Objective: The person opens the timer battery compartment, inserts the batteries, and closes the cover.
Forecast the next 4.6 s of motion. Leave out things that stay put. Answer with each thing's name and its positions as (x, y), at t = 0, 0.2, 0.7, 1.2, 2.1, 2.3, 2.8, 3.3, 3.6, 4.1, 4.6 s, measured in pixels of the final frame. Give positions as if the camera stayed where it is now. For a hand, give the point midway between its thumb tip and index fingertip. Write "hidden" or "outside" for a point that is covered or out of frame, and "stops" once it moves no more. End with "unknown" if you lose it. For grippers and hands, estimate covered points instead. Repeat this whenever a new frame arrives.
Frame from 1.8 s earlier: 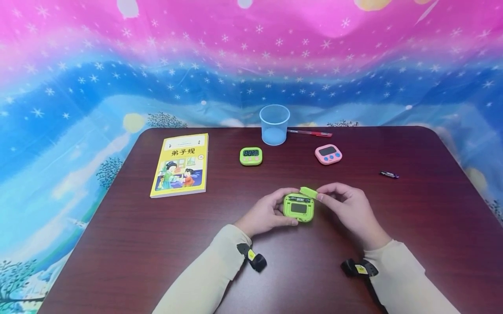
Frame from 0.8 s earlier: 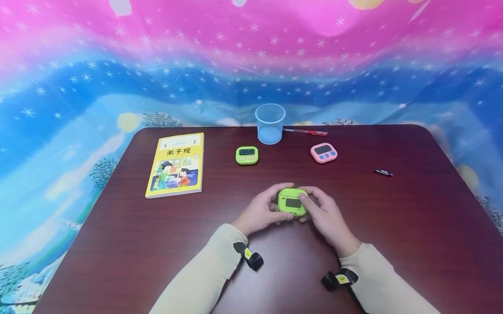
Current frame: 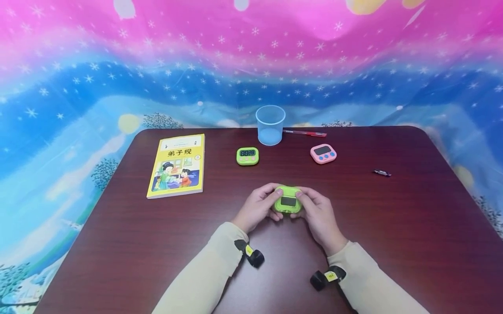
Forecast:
green digital timer: (288, 200) (288, 200) (287, 199) (292, 197) (294, 197) (295, 197) (289, 191) (288, 188) (290, 184) (287, 170) (285, 160)
left hand: (289, 190) (289, 191) (288, 191) (290, 190) (289, 195) (290, 196) (287, 189) (285, 188) (286, 185) (284, 173) (281, 163)
right hand: (297, 191) (297, 191) (297, 192) (302, 189) (300, 195) (299, 197) (302, 191) (300, 191) (301, 186) (299, 172) (297, 162)

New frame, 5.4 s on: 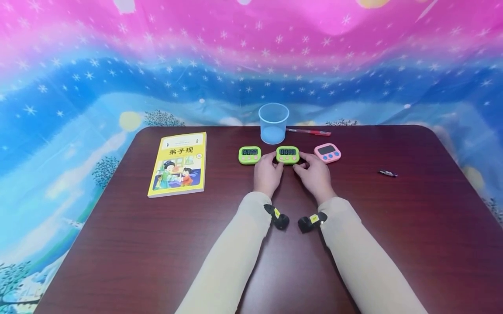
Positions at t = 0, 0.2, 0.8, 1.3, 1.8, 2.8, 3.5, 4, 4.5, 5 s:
pink digital timer: (328, 154) (328, 154) (328, 154) (328, 154) (327, 152) (328, 153) (328, 158) (322, 169) (305, 190) (290, 207)
left hand: (282, 156) (282, 157) (275, 158) (275, 159) (282, 163) (325, 155) (324, 157) (318, 169) (300, 190) (286, 209)
right hand: (300, 158) (300, 160) (304, 164) (321, 158) (334, 149) (342, 151) (341, 160) (335, 173) (321, 196) (307, 209)

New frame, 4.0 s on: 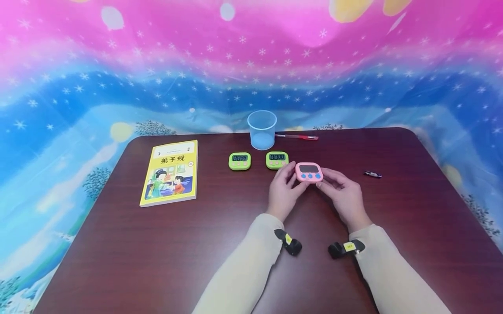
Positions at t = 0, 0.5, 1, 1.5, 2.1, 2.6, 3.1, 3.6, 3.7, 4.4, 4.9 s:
pink digital timer: (309, 172) (293, 193) (279, 210) (279, 211) (276, 214) (276, 217) (274, 216) (273, 215) (273, 215) (284, 236) (287, 223)
pink battery cover: hidden hidden hidden hidden hidden hidden hidden (273, 225) (272, 224) (276, 242) (280, 218)
left hand: (305, 172) (289, 193) (275, 211) (275, 213) (277, 215) (282, 220) (284, 219) (280, 216) (277, 214) (288, 234) (280, 221)
right hand: (321, 176) (308, 198) (295, 211) (294, 212) (289, 217) (286, 221) (286, 220) (287, 219) (288, 218) (291, 217) (294, 218)

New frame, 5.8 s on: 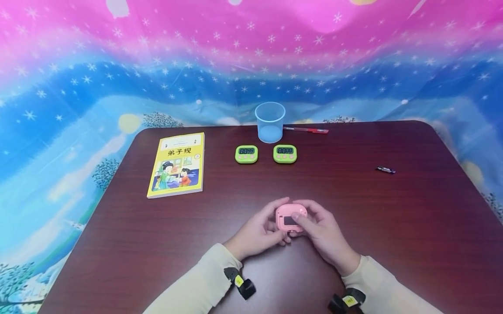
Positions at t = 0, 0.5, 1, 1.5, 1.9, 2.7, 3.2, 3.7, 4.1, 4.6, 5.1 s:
pink digital timer: (291, 218) (291, 219) (289, 219) (290, 216) (289, 213) (290, 213) (289, 213) (289, 215) (290, 217) (288, 215) (288, 208)
pink battery cover: (292, 208) (291, 209) (288, 206) (292, 202) (303, 198) (310, 202) stops
small black battery: (386, 170) (386, 170) (386, 170) (386, 170) (386, 170) (386, 170) (386, 170) (386, 170) (384, 168) (378, 169) (337, 174)
left hand: (292, 217) (294, 210) (289, 208) (294, 212) (290, 209) (291, 209) (290, 210) (290, 214) (290, 215) (288, 214) (291, 206)
right hand: (296, 210) (294, 211) (291, 208) (303, 201) (313, 195) (319, 202) (337, 186) (396, 173) (395, 177) (394, 178) (350, 182)

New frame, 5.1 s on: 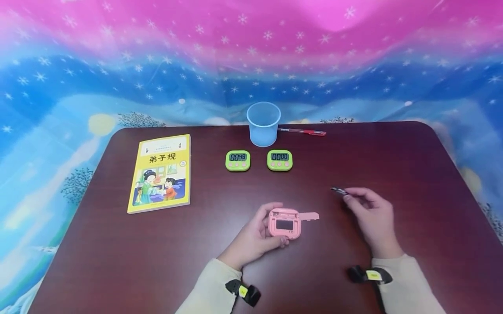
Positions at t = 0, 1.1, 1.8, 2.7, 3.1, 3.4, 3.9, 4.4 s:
pink digital timer: (284, 224) (286, 229) (288, 233) (291, 229) (282, 217) (274, 212) (278, 216) (289, 227)
pink battery cover: (309, 215) (309, 215) (309, 215) (309, 215) (309, 215) (307, 216) (308, 210) (296, 215)
small black battery: (340, 191) (286, 221) (289, 226) (292, 220) (283, 210) (274, 205) (279, 209) (286, 220)
left hand: (288, 223) (288, 218) (292, 226) (293, 227) (283, 218) (275, 212) (279, 215) (291, 226)
right hand: (350, 193) (300, 219) (302, 223) (305, 218) (305, 217) (315, 211) (317, 215) (310, 217)

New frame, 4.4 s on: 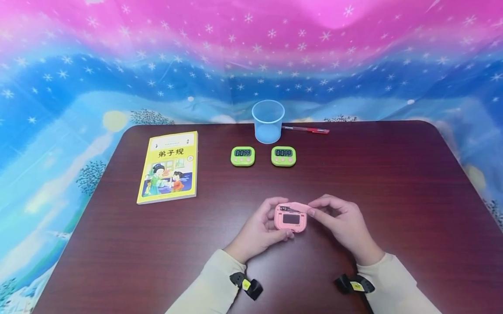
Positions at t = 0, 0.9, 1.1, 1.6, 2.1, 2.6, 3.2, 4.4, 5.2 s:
pink digital timer: (291, 218) (292, 222) (292, 222) (290, 221) (289, 218) (289, 219) (289, 217) (295, 209) (288, 208)
left hand: (293, 218) (295, 216) (294, 214) (292, 210) (288, 206) (289, 207) (289, 206) (285, 206) (284, 208)
right hand: (311, 209) (304, 213) (303, 211) (299, 212) (297, 209) (296, 211) (298, 210) (303, 208) (298, 210)

